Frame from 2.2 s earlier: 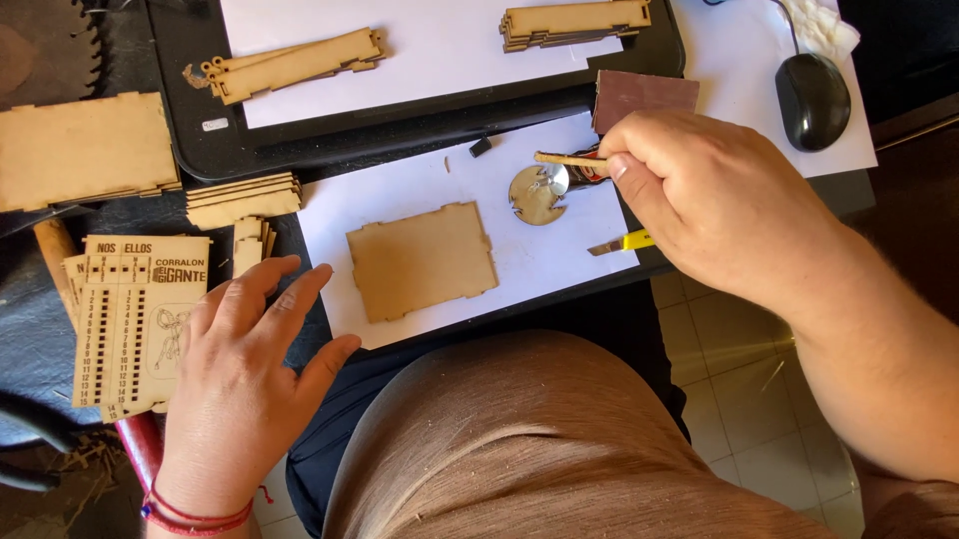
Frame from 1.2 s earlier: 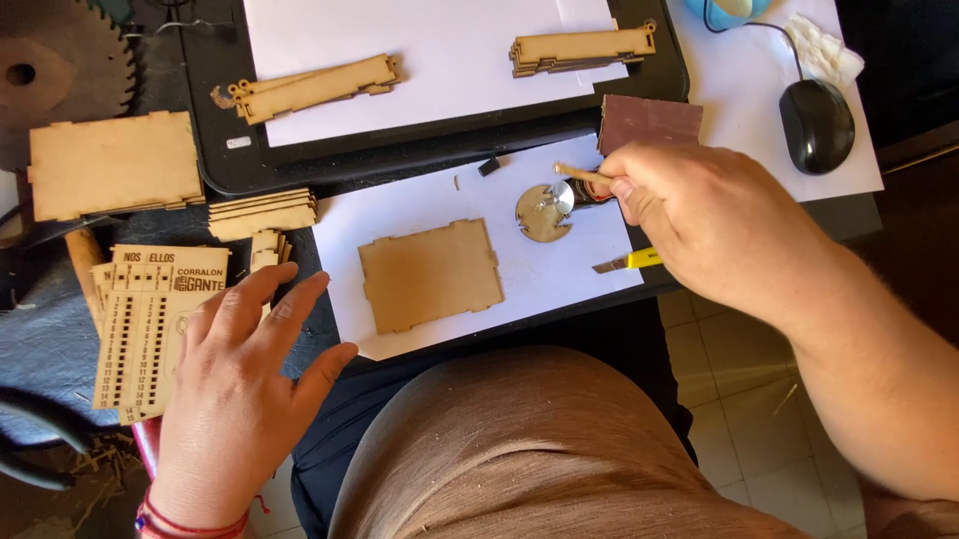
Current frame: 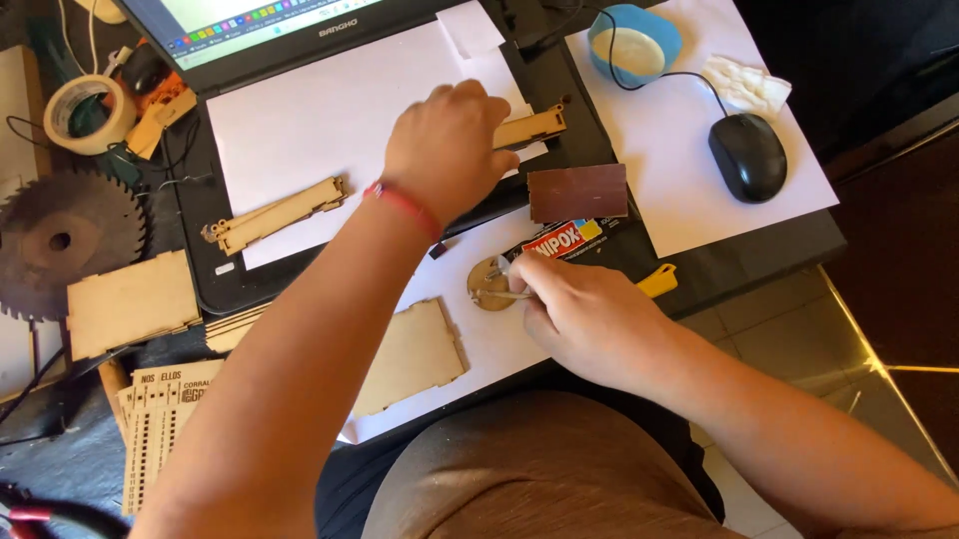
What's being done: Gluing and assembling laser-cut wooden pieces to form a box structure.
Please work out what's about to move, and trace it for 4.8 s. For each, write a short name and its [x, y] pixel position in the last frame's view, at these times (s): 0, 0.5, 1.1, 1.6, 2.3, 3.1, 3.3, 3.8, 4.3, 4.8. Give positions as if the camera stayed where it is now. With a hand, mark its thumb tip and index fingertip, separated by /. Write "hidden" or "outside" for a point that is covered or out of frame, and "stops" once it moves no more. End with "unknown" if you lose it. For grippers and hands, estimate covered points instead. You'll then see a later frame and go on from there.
thin wooden glue applicator stick: [503, 295] [504, 290] [488, 298] [464, 445] [471, 463] [470, 480] [468, 474] [500, 423] [450, 506] [450, 508]
long notched wooden side strip: [521, 130] [487, 79] [316, 498] [431, 484] [437, 503] [440, 502] [440, 506] [437, 499] [430, 492] [430, 490]
left hand: [506, 157]/[482, 148] [463, 123]/[465, 83] outside/[289, 488] outside/[407, 501] outside/[412, 522] outside/[415, 521] outside/[417, 525] outside/[413, 522] outside outside
right hand: [536, 309]/[526, 292] [538, 298]/[531, 294] [506, 295]/[512, 310] [486, 451]/[479, 440] [496, 467]/[486, 460] [499, 478]/[491, 478] [495, 469]/[483, 467] [520, 426]/[520, 430] [472, 508]/[462, 497] [472, 512]/[461, 500]

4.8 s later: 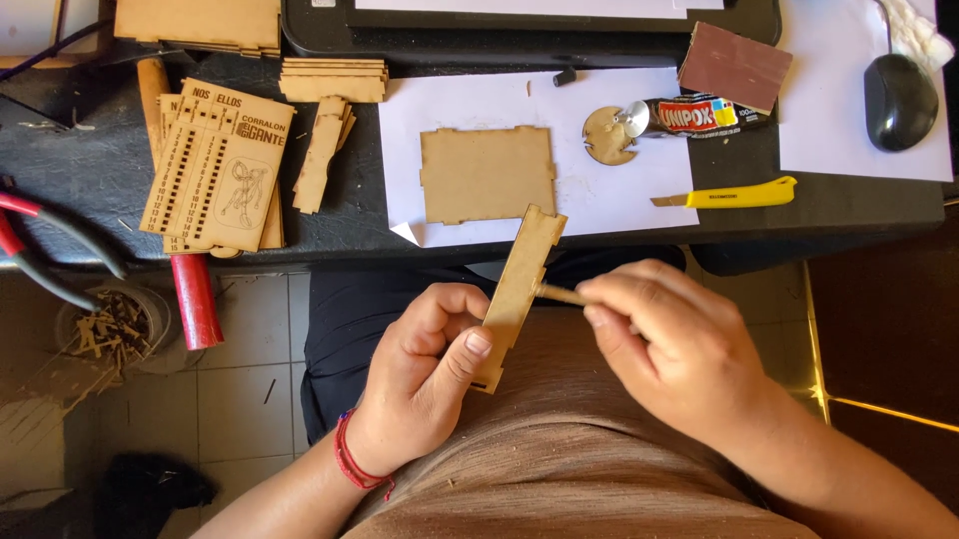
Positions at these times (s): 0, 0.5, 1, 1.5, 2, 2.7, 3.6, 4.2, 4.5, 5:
thin wooden glue applicator stick: [566, 296] [539, 339] [539, 341] [556, 300] [549, 319] [544, 334] [558, 308] [678, 158] [636, 144] [624, 139]
long notched wooden side strip: [515, 295] [513, 289] [514, 290] [520, 293] [520, 292] [520, 290] [520, 293] [501, 287] [495, 289] [485, 289]
left hand: [483, 332]/[489, 325] [476, 318]/[489, 319] [478, 317]/[491, 319] [483, 323]/[489, 322] [482, 318]/[494, 320] [483, 314]/[496, 318] [482, 315]/[496, 312] [468, 306]/[480, 303] [462, 307]/[476, 305] [451, 308]/[466, 304]
right hand: [591, 306]/[585, 289] [571, 339]/[561, 328] [575, 339]/[567, 328] [588, 304]/[576, 292] [581, 326]/[569, 311] [578, 334]/[571, 327] [592, 309]/[591, 307] [701, 175]/[693, 170] [661, 161]/[656, 167] [641, 153]/[639, 152]

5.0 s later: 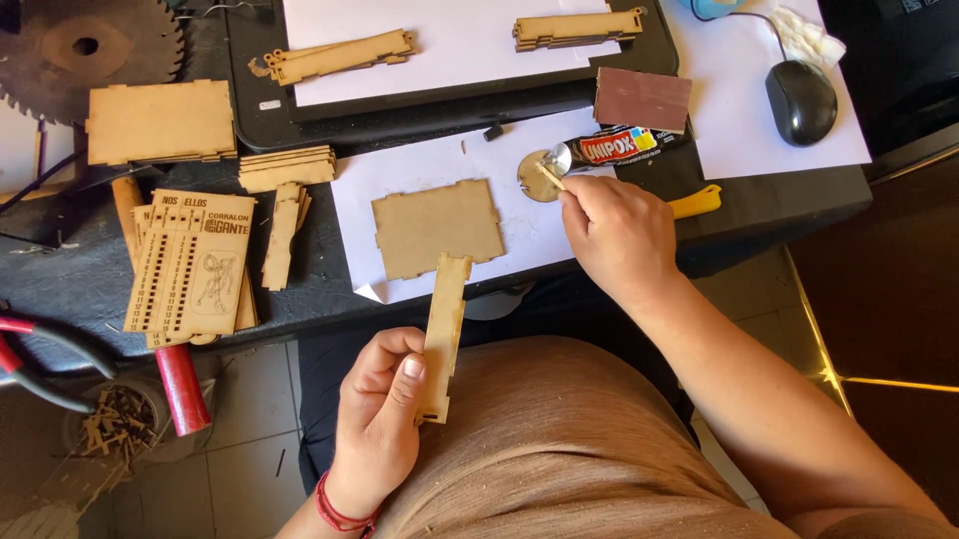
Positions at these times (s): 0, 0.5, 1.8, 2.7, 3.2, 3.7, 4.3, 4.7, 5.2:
thin wooden glue applicator stick: [553, 178] [562, 155] [569, 173] [502, 352] [478, 376] [479, 381] [484, 381] stops
long notched wooden side strip: [444, 335] [443, 335] [447, 335] [446, 303] [449, 298] [452, 298] [458, 295] [459, 298] [465, 300]
left hand: [414, 358]/[429, 351] [414, 359]/[428, 351] [421, 359]/[434, 351] [415, 332]/[434, 331] [418, 331]/[435, 326] [420, 330]/[439, 325] [426, 331]/[442, 326] stops
right hand: [570, 188]/[568, 187] [582, 175]/[579, 169] [582, 189]/[589, 195] [530, 350]/[529, 353] [497, 379]/[503, 379] [500, 380]/[499, 374] [501, 380]/[501, 373] [501, 387]/[501, 374] [508, 376]/[508, 364]

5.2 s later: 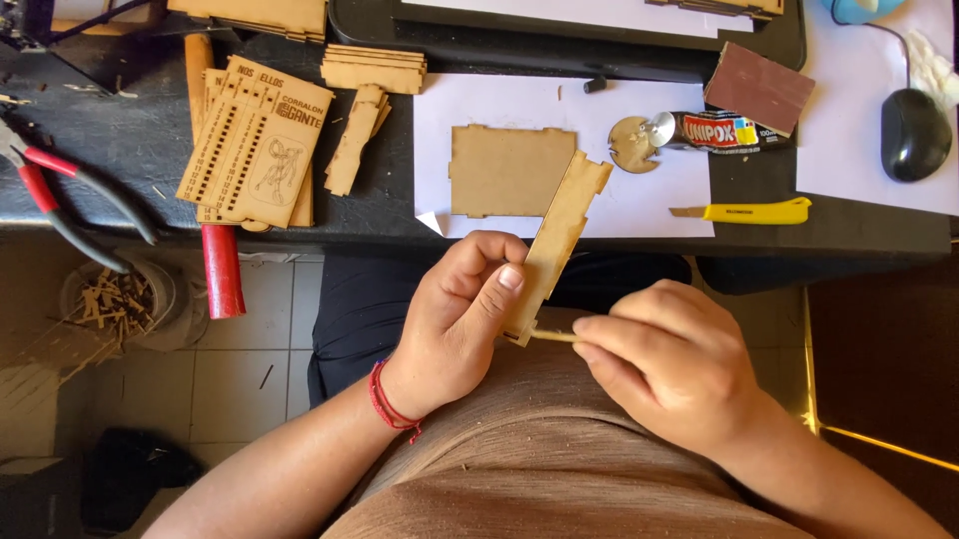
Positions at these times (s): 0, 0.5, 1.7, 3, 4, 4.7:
thin wooden glue applicator stick: [559, 335] [589, 295] [633, 254] [651, 268] [638, 271] [637, 282]
long notched wooden side strip: [556, 246] [555, 259] [559, 287] [569, 298] stops
left hand: [514, 269]/[527, 272] [513, 278]/[526, 276] [528, 290]/[553, 301] [538, 303]/[557, 311] stops
right hand: [582, 333]/[586, 321] [612, 300]/[617, 288] [660, 267]/[644, 284] [679, 283]/[668, 291] [659, 280]/[651, 279] [662, 294]/[652, 289]

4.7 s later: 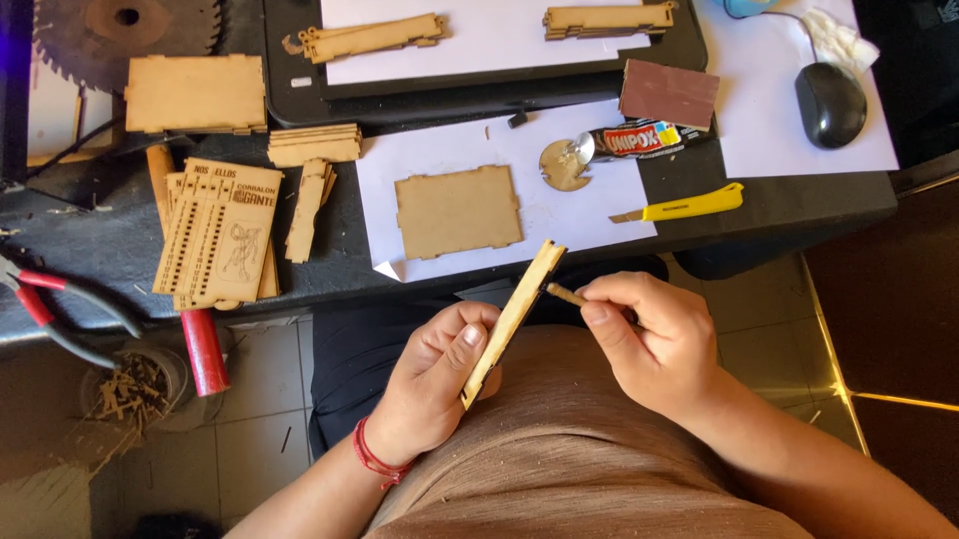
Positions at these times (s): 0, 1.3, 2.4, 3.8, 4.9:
thin wooden glue applicator stick: [569, 296] [519, 349] [545, 341] [461, 287] [507, 154]
long notched wooden side strip: [511, 320] [510, 292] [495, 268] [461, 146] [464, 146]
left hand: [479, 327]/[508, 333] [470, 311]/[498, 312] [450, 299]/[465, 296] [415, 142]/[428, 153] [415, 145]/[430, 152]
right hand: [592, 304]/[586, 300] [545, 340]/[532, 346] [568, 347]/[561, 339] [463, 273]/[443, 229] [537, 146]/[522, 138]

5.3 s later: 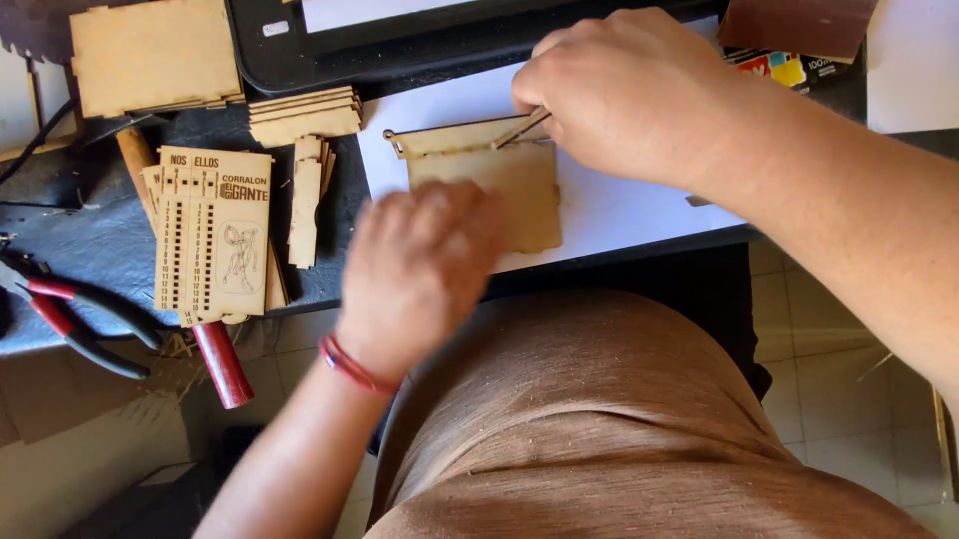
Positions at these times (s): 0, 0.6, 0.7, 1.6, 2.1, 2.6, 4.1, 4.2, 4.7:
thin wooden glue applicator stick: [521, 129] [508, 143] [506, 148] [508, 172] [517, 176] [513, 148] [551, 294] stops
long notched wooden side strip: [468, 136] [459, 141] [458, 143] [461, 143] [462, 143] [464, 143] [488, 127] [493, 124] [498, 118]
left hand: [490, 227]/[496, 181] [502, 243]/[496, 197] [502, 241]/[494, 196] [459, 238]/[424, 150] [467, 240]/[410, 137] [466, 242]/[409, 134] [453, 145]/[465, 121] [448, 127]/[462, 130] [448, 123]/[467, 118]
right hand: [575, 110]/[566, 130] [568, 119]/[568, 138] [564, 124]/[565, 140] [581, 132]/[567, 144] [582, 135]/[569, 144] [560, 124]/[570, 143] [542, 276]/[528, 238] [546, 279]/[529, 235] [565, 276]/[539, 235]

